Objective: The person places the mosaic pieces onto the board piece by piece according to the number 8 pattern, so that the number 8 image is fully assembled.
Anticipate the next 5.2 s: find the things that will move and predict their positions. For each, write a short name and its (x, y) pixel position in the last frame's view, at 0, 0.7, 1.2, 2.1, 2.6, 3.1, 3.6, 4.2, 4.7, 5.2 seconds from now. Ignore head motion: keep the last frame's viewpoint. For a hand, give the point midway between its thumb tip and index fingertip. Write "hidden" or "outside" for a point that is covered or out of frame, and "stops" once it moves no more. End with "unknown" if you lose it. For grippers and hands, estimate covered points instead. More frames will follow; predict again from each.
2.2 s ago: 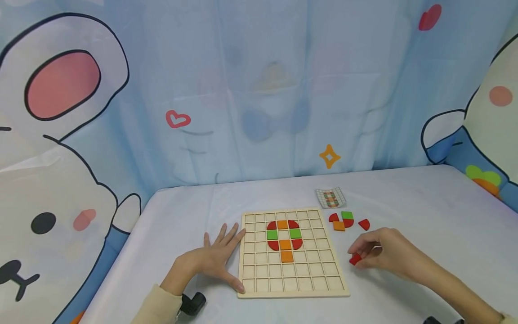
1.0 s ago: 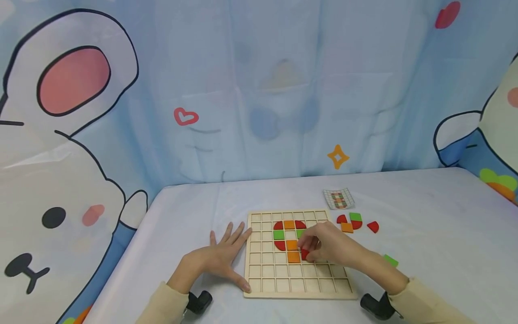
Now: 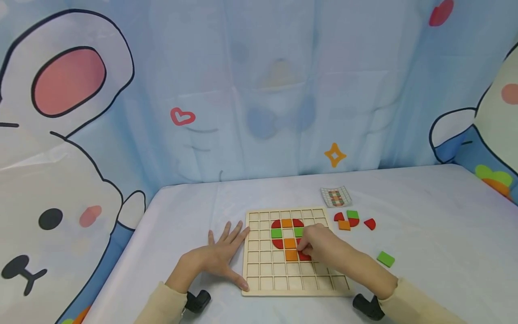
red quarter-circle tile: (370, 224) (370, 224) (370, 224) (370, 225) (371, 221) (374, 223) (349, 226) (298, 241) (281, 255) (278, 257)
right hand: (311, 250) (313, 252) (352, 238) (379, 218) (378, 221) (381, 223) (357, 228) (310, 242) (292, 249) (288, 252)

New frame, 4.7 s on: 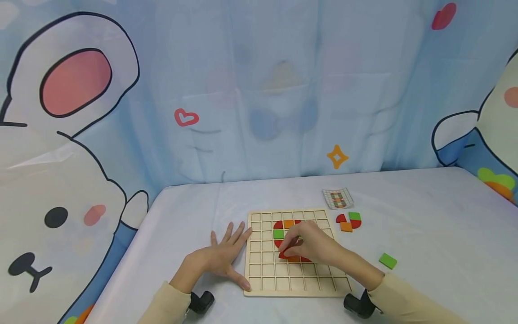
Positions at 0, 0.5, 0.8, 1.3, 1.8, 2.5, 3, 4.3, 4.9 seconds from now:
green square tile: (388, 261) (388, 261) (388, 261) (388, 261) (388, 261) (388, 261) hidden (388, 261) (325, 256)
right hand: (295, 250) (290, 253) (290, 254) (290, 255) (291, 254) (305, 260) (363, 253) (394, 258) (333, 254)

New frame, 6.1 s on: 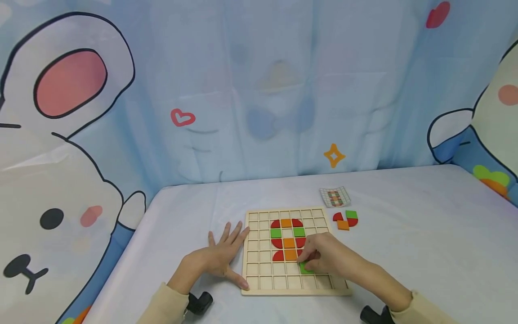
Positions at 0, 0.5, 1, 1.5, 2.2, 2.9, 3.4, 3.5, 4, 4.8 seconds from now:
green square tile: (351, 214) (351, 214) (351, 214) (351, 214) (351, 213) (347, 214) (349, 213) (349, 213) (351, 215) (284, 254)
right hand: (312, 264) (312, 265) (314, 264) (349, 224) (360, 213) (356, 214) (359, 214) (359, 213) (357, 214) (294, 251)

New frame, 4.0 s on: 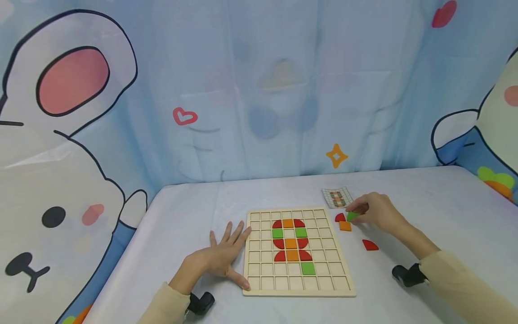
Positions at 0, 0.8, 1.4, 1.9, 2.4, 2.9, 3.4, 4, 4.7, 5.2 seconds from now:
green square tile: (353, 216) (286, 255) (281, 268) stops
right hand: (360, 215) (296, 252) (288, 263) (288, 265) (289, 265) (290, 265) (316, 255) (376, 244) (375, 243) (373, 248)

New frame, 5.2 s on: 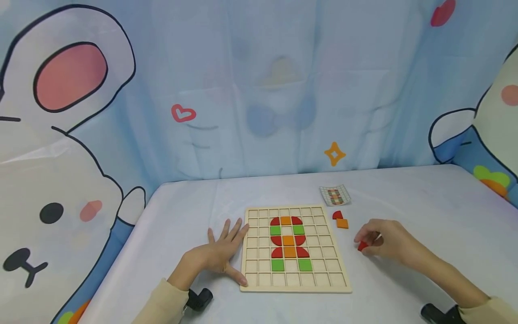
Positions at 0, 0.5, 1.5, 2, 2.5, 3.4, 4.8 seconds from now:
red quarter-circle tile: (363, 245) (333, 257) (306, 278) (309, 279) (310, 280) (306, 280) (306, 280)
right hand: (369, 245) (338, 259) (315, 273) (315, 277) (319, 277) (314, 277) (348, 222)

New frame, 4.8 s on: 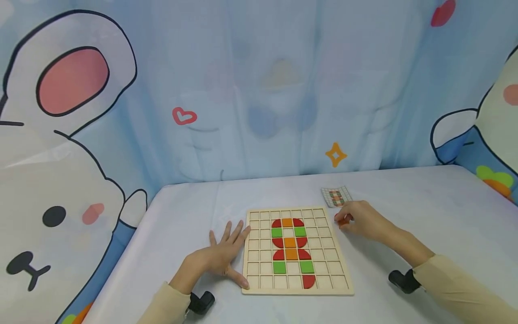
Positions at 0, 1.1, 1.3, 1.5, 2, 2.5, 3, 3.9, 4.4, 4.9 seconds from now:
orange square tile: (343, 222) (344, 224) (342, 222) (327, 225) (294, 269) (294, 281) stops
right hand: (350, 223) (352, 224) (348, 223) (335, 225) (302, 267) (301, 278) (302, 278) (302, 277) (301, 277) (319, 247)

